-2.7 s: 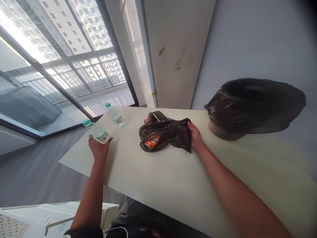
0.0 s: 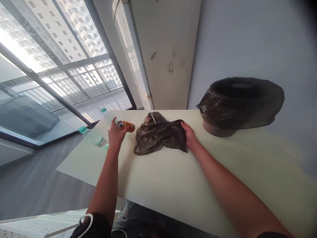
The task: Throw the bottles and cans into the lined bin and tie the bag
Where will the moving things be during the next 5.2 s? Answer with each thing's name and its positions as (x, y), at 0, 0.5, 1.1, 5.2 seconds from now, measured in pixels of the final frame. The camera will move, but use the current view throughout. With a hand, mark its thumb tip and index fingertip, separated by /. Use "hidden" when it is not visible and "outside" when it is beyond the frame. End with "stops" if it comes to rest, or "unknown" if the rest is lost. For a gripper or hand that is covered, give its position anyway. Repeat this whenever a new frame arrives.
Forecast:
orange soda can: (148, 120) (148, 120) (151, 125) (119, 147)
left hand: (128, 126)/(119, 119) (128, 121)/(120, 117) (150, 122)/(148, 120) unknown
right hand: (180, 121)/(178, 123) (180, 121)/(179, 123) (186, 122)/(179, 121) (170, 130)/(171, 119)

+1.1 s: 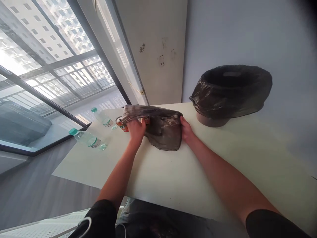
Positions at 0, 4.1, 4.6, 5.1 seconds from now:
orange soda can: (144, 122) (114, 147) stops
right hand: (179, 116)/(172, 116) (164, 126)/(165, 114) (173, 120)/(177, 107) (170, 124)/(172, 119)

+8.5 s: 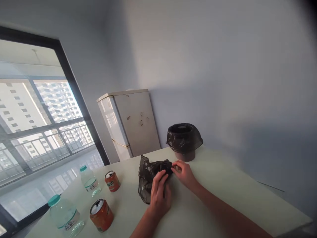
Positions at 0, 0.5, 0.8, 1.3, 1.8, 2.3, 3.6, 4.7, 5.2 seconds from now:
loose black plastic bag: (151, 174) (149, 185) (147, 186) (152, 183) (171, 181) (181, 178) (177, 183) (177, 175) (170, 170)
left hand: (166, 187)/(167, 176) (171, 188)/(168, 169) (169, 186)/(171, 188) (167, 183)/(170, 178) (164, 189)/(168, 174) (172, 191)/(175, 190) (171, 178)/(178, 193) (176, 185)/(175, 194) (172, 180)/(171, 187)
right hand: (172, 168)/(173, 168) (173, 182)/(177, 173) (170, 198)/(175, 188) (171, 201)/(161, 185) (188, 182)/(179, 174) (194, 150)/(195, 162) (178, 171)/(178, 169) (177, 162)/(178, 163) (179, 164)/(175, 154)

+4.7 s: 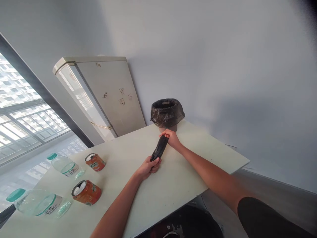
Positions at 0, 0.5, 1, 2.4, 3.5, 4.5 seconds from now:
loose black plastic bag: (159, 148) (153, 144) (160, 145) (161, 147) (158, 144) (155, 158)
left hand: (158, 157)/(157, 163) (155, 152)/(154, 158) (159, 156)/(158, 162) (161, 156)/(158, 163) (156, 152)/(158, 156) (147, 149)/(161, 155)
right hand: (159, 136)/(160, 137) (161, 138)/(157, 129) (150, 154)/(144, 162) (164, 130)/(159, 134) (156, 141)/(152, 143) (156, 148)/(151, 148)

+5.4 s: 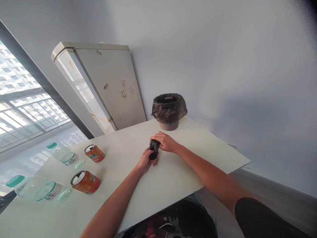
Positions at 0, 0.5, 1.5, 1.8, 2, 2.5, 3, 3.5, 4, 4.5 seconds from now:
left hand: (155, 151)/(155, 151) (156, 149)/(157, 151) (155, 147)/(155, 151) (155, 147)/(155, 151) (156, 147)/(155, 152) (157, 147)/(156, 156) (158, 148)/(158, 155) (158, 149)/(159, 155) (159, 150)/(159, 155) (160, 150)/(158, 158)
right hand: (159, 144)/(149, 140) (150, 142)/(154, 145) (153, 140)/(154, 142) (153, 141)/(155, 142) (154, 141)/(151, 141) (152, 142)/(147, 143) (153, 137)/(151, 137) (156, 134)/(156, 139) stops

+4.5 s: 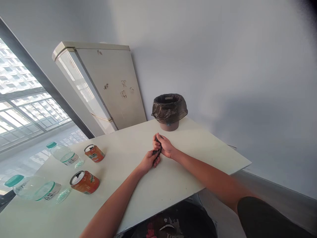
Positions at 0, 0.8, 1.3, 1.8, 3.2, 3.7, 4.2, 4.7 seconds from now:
loose black plastic bag: (158, 149) (159, 151) (152, 142) (152, 139) (153, 140) (170, 132) (196, 152) (197, 150)
left hand: (160, 151)/(158, 159) (161, 151)/(158, 158) (154, 146)/(155, 151) (153, 146)/(156, 150) (154, 147)/(156, 150) (156, 150)/(158, 153) (158, 152)/(159, 154) (159, 152)/(160, 154)
right hand: (156, 133)/(155, 140) (156, 134)/(158, 140) (153, 140)/(152, 141) (153, 140)/(153, 141) (154, 141)/(154, 138) (169, 135)/(171, 130) (200, 156)/(196, 152) (210, 150)/(204, 146)

